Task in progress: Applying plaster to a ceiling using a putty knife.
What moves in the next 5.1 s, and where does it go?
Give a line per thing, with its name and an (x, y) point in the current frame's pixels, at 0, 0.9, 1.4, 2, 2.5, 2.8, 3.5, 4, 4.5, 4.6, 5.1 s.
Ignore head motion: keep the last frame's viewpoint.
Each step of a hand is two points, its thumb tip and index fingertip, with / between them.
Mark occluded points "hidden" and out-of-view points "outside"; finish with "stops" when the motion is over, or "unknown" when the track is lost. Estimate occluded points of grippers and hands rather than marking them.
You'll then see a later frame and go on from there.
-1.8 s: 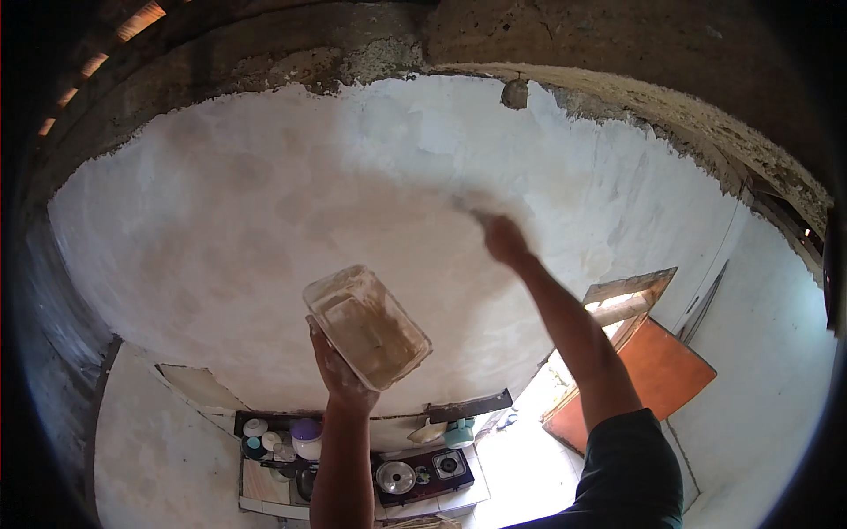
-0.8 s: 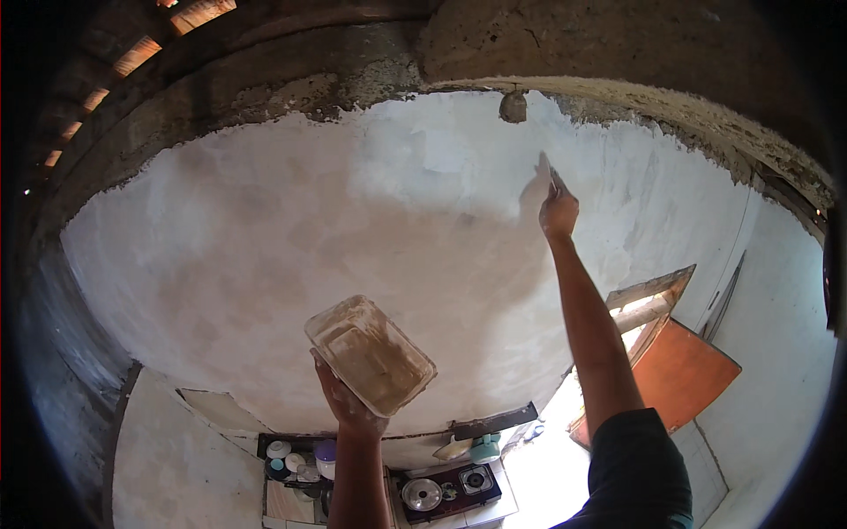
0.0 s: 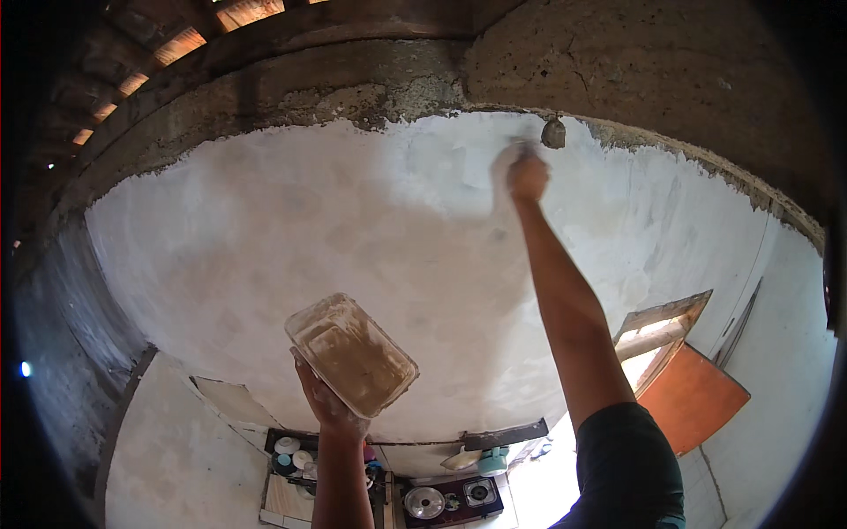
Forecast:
rectangular plastic plaster tub: (352, 354) (340, 374) (306, 388) (336, 427) (391, 439) (402, 437) (379, 415) (298, 369) (227, 404) (228, 402) (218, 410)
red putty knife: (524, 149) (426, 290) (448, 253) (455, 397) (420, 441) (412, 450) (479, 361) (374, 169) (355, 212) (384, 151) (384, 231)
left hand: (377, 372)/(335, 339) (357, 386)/(310, 354) (330, 401)/(287, 367) (274, 423)/(312, 394) (338, 430)/(372, 406) (353, 424)/(386, 403) (315, 396)/(365, 374) (227, 355)/(274, 325) (175, 409)/(202, 377) (177, 419)/(199, 384) (184, 433)/(193, 384)
right hand: (521, 159)/(521, 156) (444, 287)/(428, 272) (456, 266)/(447, 248) (481, 391)/(475, 386) (438, 445)/(435, 439) (422, 451)/(420, 445) (506, 356)/(505, 352) (380, 182)/(366, 170) (351, 220)/(348, 206) (360, 176)/(353, 161) (384, 234)/(379, 227)

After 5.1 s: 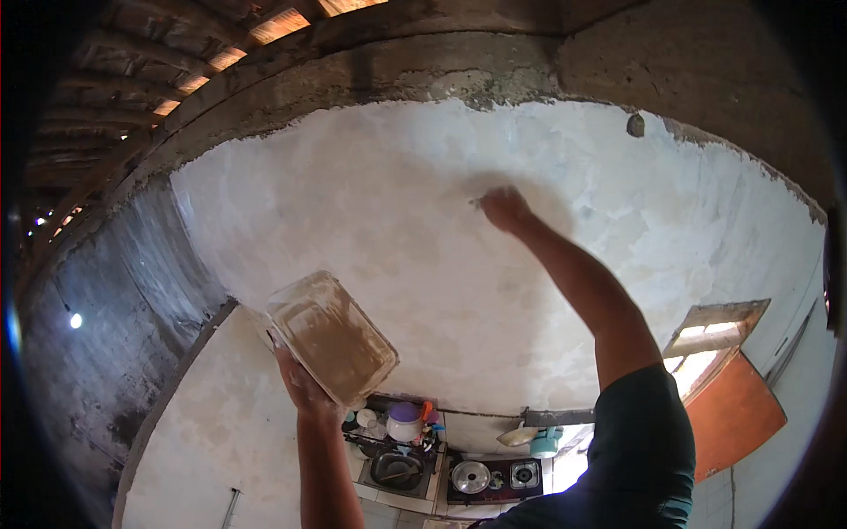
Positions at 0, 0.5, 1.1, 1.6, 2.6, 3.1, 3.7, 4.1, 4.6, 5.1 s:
rectangular plastic plaster tub: (332, 339) (348, 337) (373, 336) (396, 334) (436, 347) (430, 364) (462, 370) (517, 379) (540, 388) (532, 387)
red putty knife: (484, 201) (515, 231) (521, 200) (577, 138) (532, 260) (561, 210) (543, 360) (564, 380) (550, 397) (578, 374)
left hand: (296, 356)/(306, 317) (326, 361)/(316, 321) (381, 350)/(343, 316) (413, 354)/(372, 321) (457, 366)/(420, 335) (452, 381)/(417, 347) (420, 359)/(447, 342) (479, 366)/(507, 352) (510, 369)/(536, 360) (503, 362)/(530, 359)
right hand: (485, 203)/(480, 197) (512, 235)/(503, 219) (515, 205)/(511, 186) (570, 165)/(567, 154) (534, 268)/(528, 254) (556, 236)/(553, 218) (564, 352)/(565, 355) (575, 384)/(573, 383) (562, 398)/(557, 400) (596, 371)/(593, 368)

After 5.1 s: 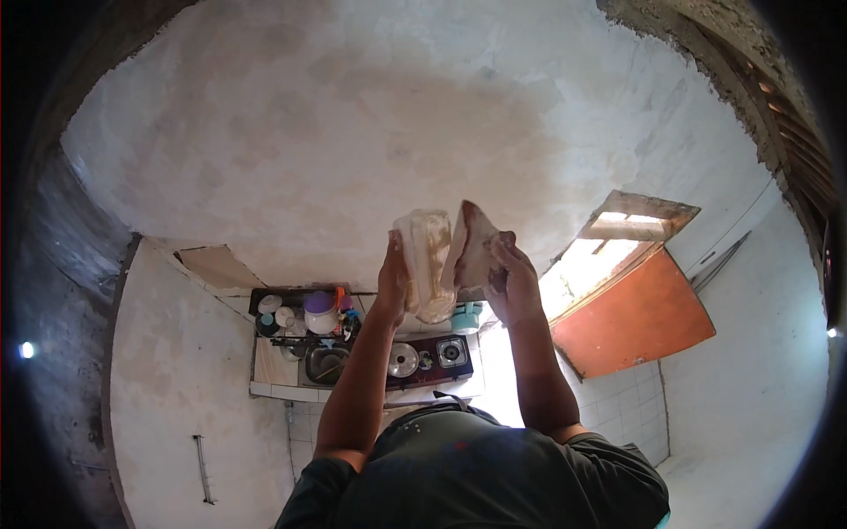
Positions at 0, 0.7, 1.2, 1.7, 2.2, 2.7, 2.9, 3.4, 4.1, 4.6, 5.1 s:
rectangular plastic plaster tub: (426, 263) (341, 258) (310, 276) (323, 273) (327, 279) (325, 276) (321, 281) (315, 282) (307, 290) (284, 308) (319, 291)
red putty knife: (476, 247) (480, 78) (526, 106) (411, 164) (447, 117) (520, 102) (449, 162) (545, 113) (416, 100) (412, 156) (400, 162)
left hand: (389, 237)/(422, 232) (290, 252)/(324, 234) (265, 282)/(284, 257) (283, 275)/(297, 256) (283, 288)/(288, 265) (303, 289)/(285, 262) (307, 290)/(288, 267) (283, 287)/(296, 264) (282, 304)/(274, 278) (285, 322)/(256, 300) (303, 295)/(297, 272)
right hand: (497, 244)/(494, 241) (482, 99)/(477, 76) (523, 110)/(528, 104) (429, 167)/(409, 152) (444, 131)/(438, 113) (508, 120)/(508, 103) (451, 178)/(440, 159) (541, 115)/(539, 115) (420, 120)/(408, 102) (415, 171)/(410, 155) (401, 176)/(394, 158)

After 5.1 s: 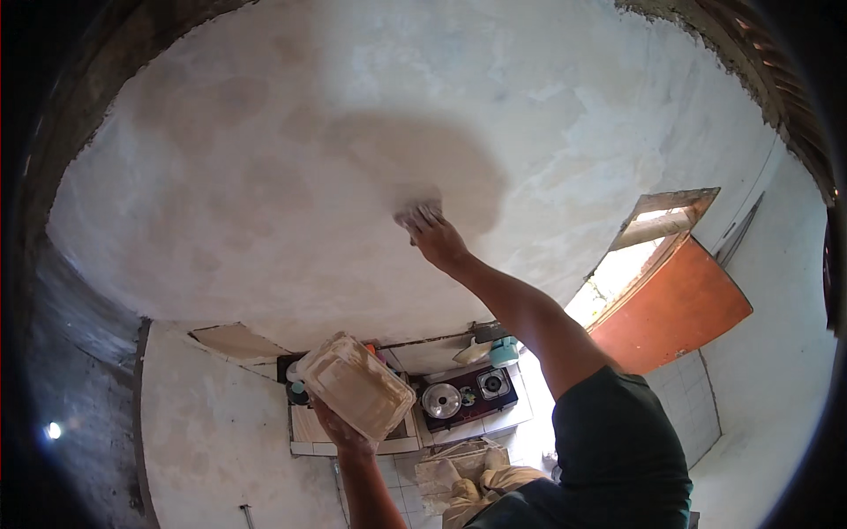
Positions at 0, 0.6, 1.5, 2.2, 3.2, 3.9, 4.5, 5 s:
rectangular plastic plaster tub: (355, 387) (409, 358) (430, 360) (492, 348) (527, 355) (503, 357) (384, 388) (378, 413)
red putty knife: (418, 213) (502, 189) (474, 254) (566, 332) (569, 353) (524, 364) (450, 245) (428, 223)
left hand: (338, 400)/(326, 366) (422, 377)/(379, 348) (399, 377)/(390, 348) (445, 346)/(479, 318) (516, 381)/(501, 342) (474, 371)/(473, 332) (343, 410)/(349, 384) (342, 430)/(346, 403)
right hand: (422, 230)/(410, 210) (510, 208)/(507, 188) (486, 258)/(483, 251) (583, 347)/(579, 339) (581, 375)/(583, 355) (533, 368)/(530, 354) (462, 244)/(458, 237) (428, 240)/(420, 226)

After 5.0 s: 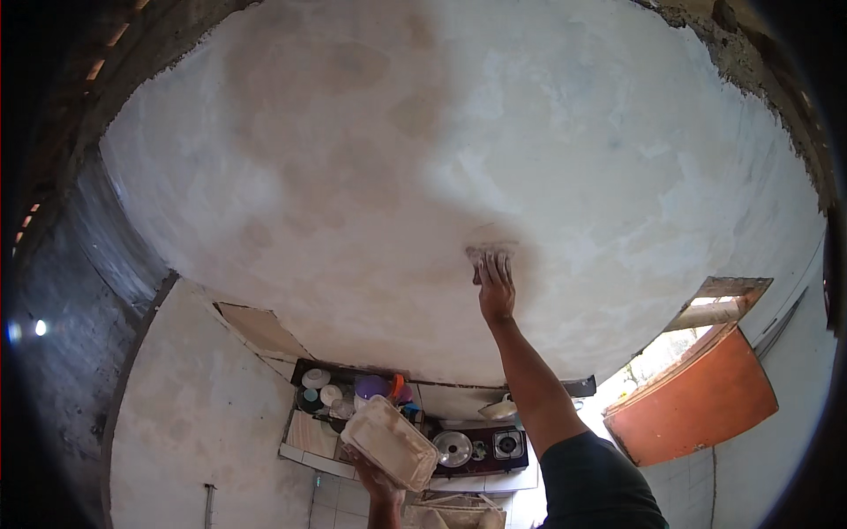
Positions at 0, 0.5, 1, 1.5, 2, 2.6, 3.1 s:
rectangular plastic plaster tub: (390, 443) (397, 426) (386, 430) (396, 420) (392, 415) (360, 424) (348, 442)
red putty knife: (491, 255) (484, 225) (500, 268) (497, 293) (475, 227) (423, 272) (491, 356)
left hand: (346, 452)/(357, 424) (353, 443)/(360, 417) (339, 441)/(355, 419) (347, 429)/(365, 406) (347, 433)/(363, 391) (314, 441)/(327, 413) (304, 459)/(319, 434)
right hand: (487, 273)/(482, 257) (481, 255)/(475, 234) (498, 291)/(494, 271) (486, 308)/(487, 288) (469, 256)/(464, 233) (430, 301)/(421, 284) (488, 361)/(490, 357)

